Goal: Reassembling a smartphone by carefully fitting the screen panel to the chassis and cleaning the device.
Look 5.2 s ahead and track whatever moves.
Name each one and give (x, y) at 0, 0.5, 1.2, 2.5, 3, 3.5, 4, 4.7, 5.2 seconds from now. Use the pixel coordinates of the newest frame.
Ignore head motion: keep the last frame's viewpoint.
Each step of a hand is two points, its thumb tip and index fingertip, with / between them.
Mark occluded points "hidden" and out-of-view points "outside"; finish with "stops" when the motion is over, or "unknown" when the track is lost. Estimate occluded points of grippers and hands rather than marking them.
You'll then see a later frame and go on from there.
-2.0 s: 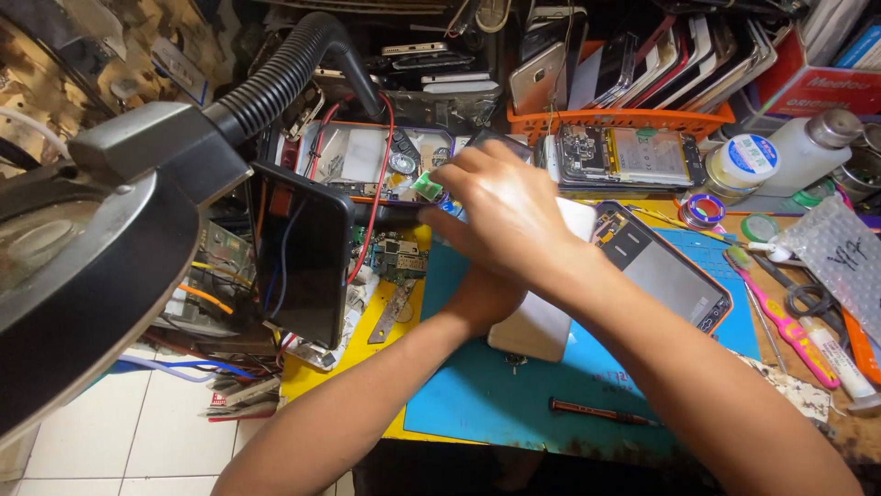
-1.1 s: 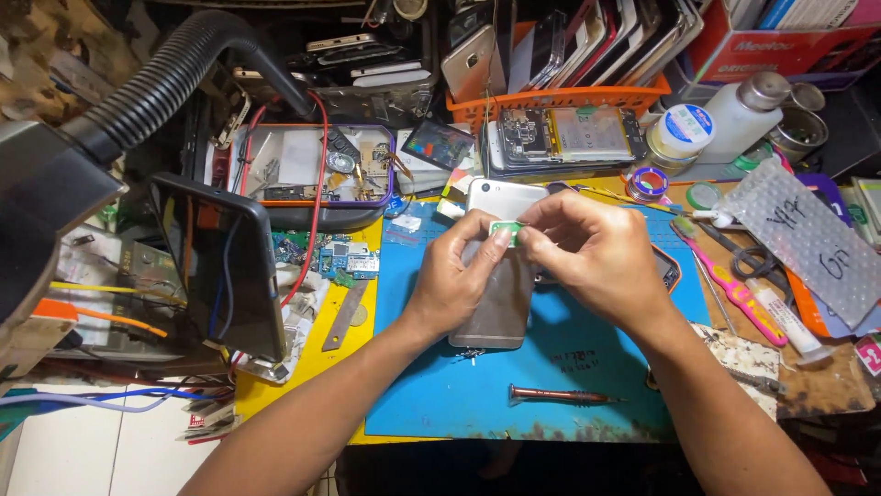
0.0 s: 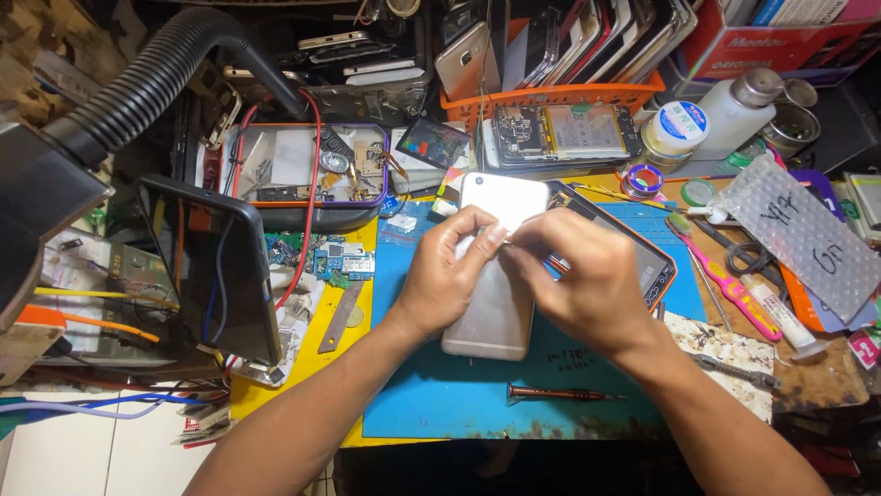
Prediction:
white and gold Oppo smartphone: (497, 269) (501, 274) (500, 272) (497, 271) (500, 273) (475, 241) (445, 244) (471, 258) (497, 277)
small green wipe packet: (501, 244) (501, 255) (511, 243) (513, 258) (514, 260) (556, 311) stops
small white cleaning wipe: hidden hidden hidden (534, 280) (542, 256) (597, 319) (558, 220) (538, 202) (503, 227)
left hand: (501, 224)/(505, 237) (503, 225)/(510, 242) (504, 219)/(516, 239) (508, 237)/(497, 260) (513, 238)/(499, 262) (456, 203)/(443, 161) (440, 200)/(475, 192) (450, 196)/(519, 197) (455, 204)/(538, 224)
right hand: (515, 245)/(512, 246) (520, 266)/(505, 270) (540, 243)/(522, 243) (528, 287)/(529, 258) (558, 259)/(561, 266) (608, 328)/(617, 328) (558, 228)/(558, 226) (550, 199)/(540, 199) (509, 222)/(538, 189)

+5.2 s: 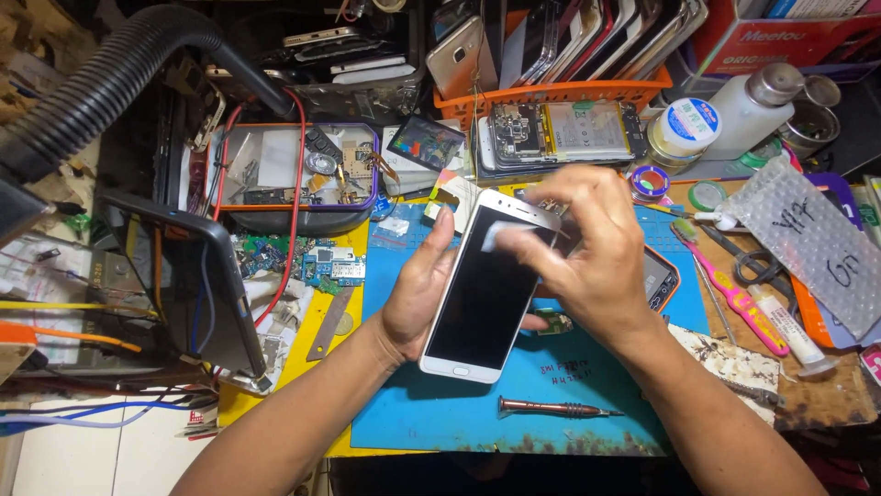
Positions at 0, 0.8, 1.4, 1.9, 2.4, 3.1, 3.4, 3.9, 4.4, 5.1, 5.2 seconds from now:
white and gold Oppo smartphone: (489, 288) (499, 300) (480, 277) (469, 257) (489, 253) (476, 258) (489, 284) (491, 272) (494, 264) (489, 269) (496, 279)
small white cleaning wipe: (496, 237) (530, 222) (462, 242) (465, 225) (512, 188) (540, 176) (504, 195) (537, 206) (539, 200) (534, 207) (531, 212)
left hand: (445, 212)/(534, 233) (504, 260)/(548, 265) (441, 207)/(522, 229) (433, 200)/(498, 217) (488, 230)/(497, 220) (474, 233)/(482, 206) (493, 258)/(501, 243) (491, 243)/(508, 236) (488, 237)/(507, 226) (494, 243)/(513, 230) (502, 262)/(519, 254)
right hand: (501, 233)/(533, 198) (543, 220)/(535, 210) (454, 242)/(522, 124) (460, 225)/(532, 98) (516, 177)/(519, 144) (545, 166)/(556, 215) (511, 194)/(529, 209) (528, 195)/(521, 181) (542, 186)/(528, 168) (537, 201)/(534, 187) (534, 204)/(533, 191)

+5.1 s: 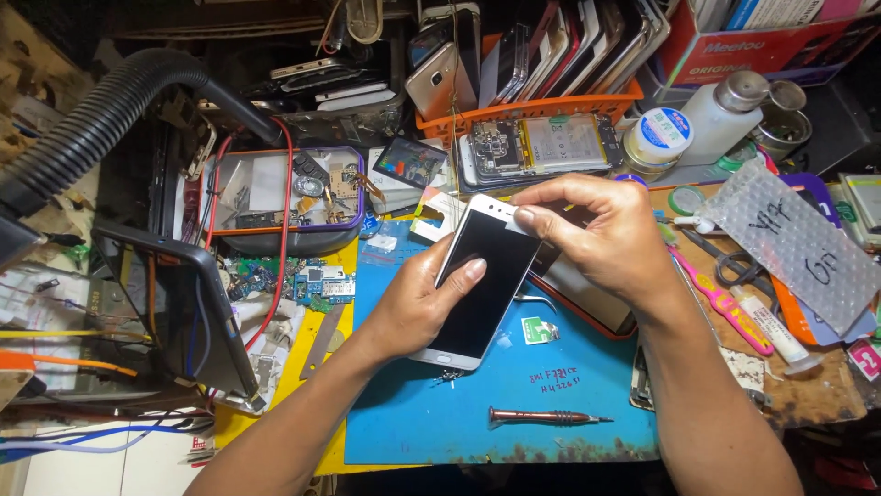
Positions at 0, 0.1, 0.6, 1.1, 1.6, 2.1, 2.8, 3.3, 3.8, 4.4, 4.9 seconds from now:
white and gold Oppo smartphone: (478, 282) (484, 293) (493, 298) (481, 272) (478, 289) (483, 283) (460, 253) (410, 228) (404, 227) (391, 218) (391, 212)
small white cleaning wipe: (519, 222) (516, 227) (496, 217) (476, 229) (493, 223) (497, 221) (449, 281) (421, 320) (421, 329) (453, 293) (444, 279)
left hand: (481, 257)/(499, 245) (489, 276)/(507, 267) (486, 263)/(523, 248) (426, 228)/(494, 210) (462, 261)/(508, 208) (471, 287)/(492, 210) (414, 258)/(444, 200) (360, 214)/(416, 177) (353, 205)/(404, 172) (327, 189)/(409, 157) (365, 192)/(420, 168)
right hand: (521, 215)/(517, 202) (518, 219)/(516, 206) (498, 214)/(512, 201) (476, 223)/(496, 188) (496, 222)/(504, 215) (499, 217)/(512, 218) (452, 280)/(468, 288) (423, 315)/(434, 318) (421, 325)/(433, 330) (457, 289)/(463, 289) (449, 279)/(459, 239)

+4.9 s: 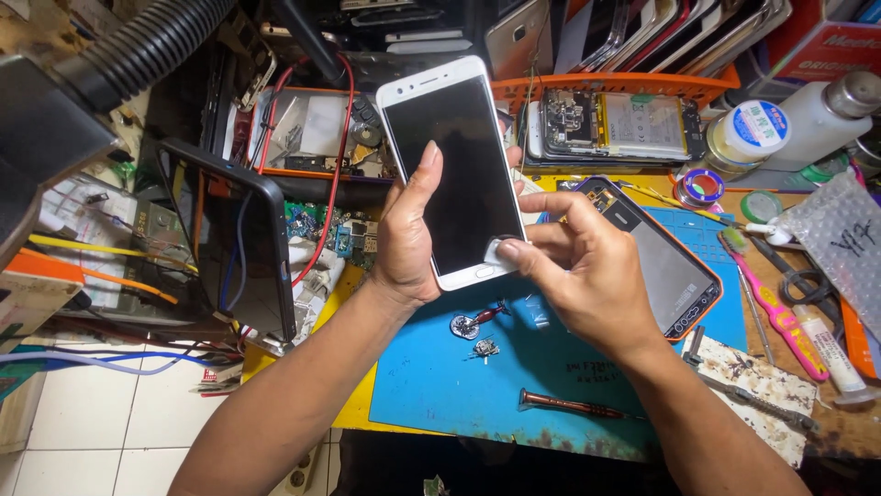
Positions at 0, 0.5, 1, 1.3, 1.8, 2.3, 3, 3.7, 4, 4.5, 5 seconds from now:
white and gold Oppo smartphone: (454, 175) (480, 193) (446, 168) (447, 169) (476, 194) (532, 247) (531, 248) (527, 241) (509, 227) (462, 191) (433, 167)
small white cleaning wipe: (497, 254) (526, 226) (531, 232) (522, 239) (527, 237) (616, 177) (593, 176) (589, 176) (557, 188) (513, 213) (543, 211)
left hand: (434, 149)/(491, 130) (487, 180)/(487, 180) (446, 159)/(448, 143) (452, 161)/(447, 128) (481, 174)/(487, 148) (544, 247)/(549, 230) (546, 252)/(545, 232) (539, 246)/(536, 218) (525, 232)/(514, 193) (465, 186)/(469, 163) (434, 176)/(446, 172)
right hand: (504, 255)/(519, 214) (537, 225)/(535, 225) (534, 236)/(529, 223) (525, 241)/(528, 238) (533, 243)/(539, 237) (614, 182)/(619, 182) (601, 190)/(603, 178) (601, 189)/(603, 177) (566, 205)/(570, 188) (522, 226)/(521, 211) (549, 213)/(546, 205)

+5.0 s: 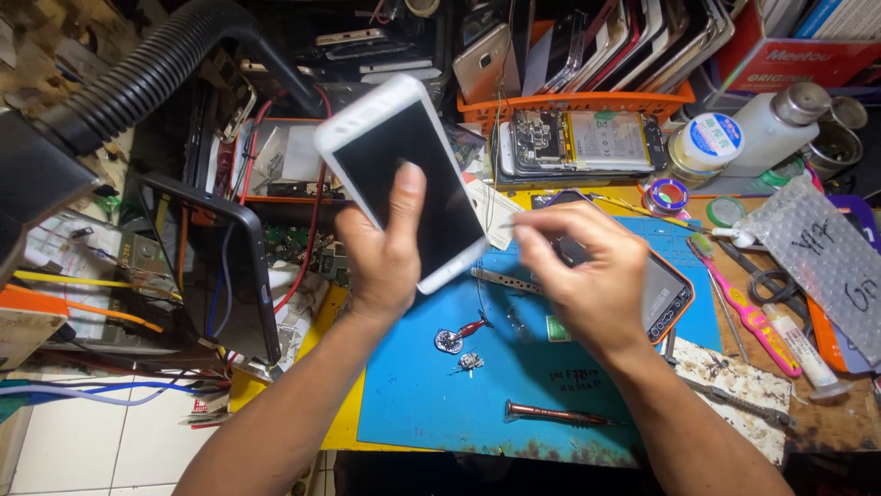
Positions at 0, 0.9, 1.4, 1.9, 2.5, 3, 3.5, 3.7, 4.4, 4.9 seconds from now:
white and gold Oppo smartphone: (406, 187) (513, 268) (514, 272) (517, 275) (528, 264) (475, 269) (487, 287) (506, 285) (518, 294) (496, 263)
small white cleaning wipe: (512, 225) (517, 224) (555, 214) (523, 231) (581, 185) (482, 264) (544, 204) (543, 199) (539, 212) (460, 308)
left hand: (407, 196)/(419, 192) (525, 272)/(504, 286) (533, 276)/(527, 266) (534, 282)/(518, 281) (530, 261)/(512, 210) (467, 215)/(547, 229) (483, 238)/(562, 283) (490, 236)/(562, 273) (519, 263)/(566, 295) (466, 207)/(547, 242)
right hand: (517, 226)/(514, 219) (540, 231)/(535, 218) (568, 222)/(571, 207) (528, 237)/(545, 226) (586, 187)/(577, 185) (482, 277)/(495, 265) (549, 215)/(537, 207) (547, 210)/(538, 195) (541, 223)/(537, 205) (458, 324)/(525, 159)

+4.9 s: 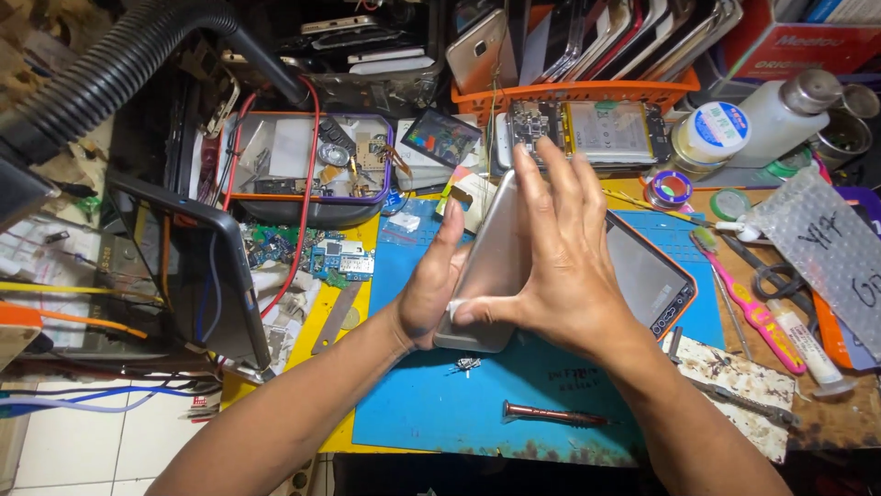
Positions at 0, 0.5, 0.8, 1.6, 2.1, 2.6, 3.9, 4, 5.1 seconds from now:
white and gold Oppo smartphone: (493, 262) (496, 256) (504, 277) (507, 265) (500, 258) (486, 242) (502, 250) (499, 246) (420, 177)
small white cleaning wipe: (456, 310) (458, 294) (491, 235) (489, 234) (501, 227) (500, 242) (474, 256) (464, 269) (534, 202)
left hand: (461, 205)/(546, 239) (450, 201)/(542, 242) (462, 218)/(548, 279) (515, 261)/(540, 258) (500, 228)/(521, 240) (473, 220)/(500, 202) (436, 214)/(503, 204) (431, 222)/(506, 207) (419, 181)/(444, 129)
right hand: (454, 325)/(522, 154) (461, 311)/(524, 151) (498, 244)/(533, 185) (496, 240)/(550, 188) (505, 241)/(544, 169) (491, 261)/(522, 167) (459, 275)/(516, 171) (454, 293)/(522, 157) (545, 197)/(544, 175)

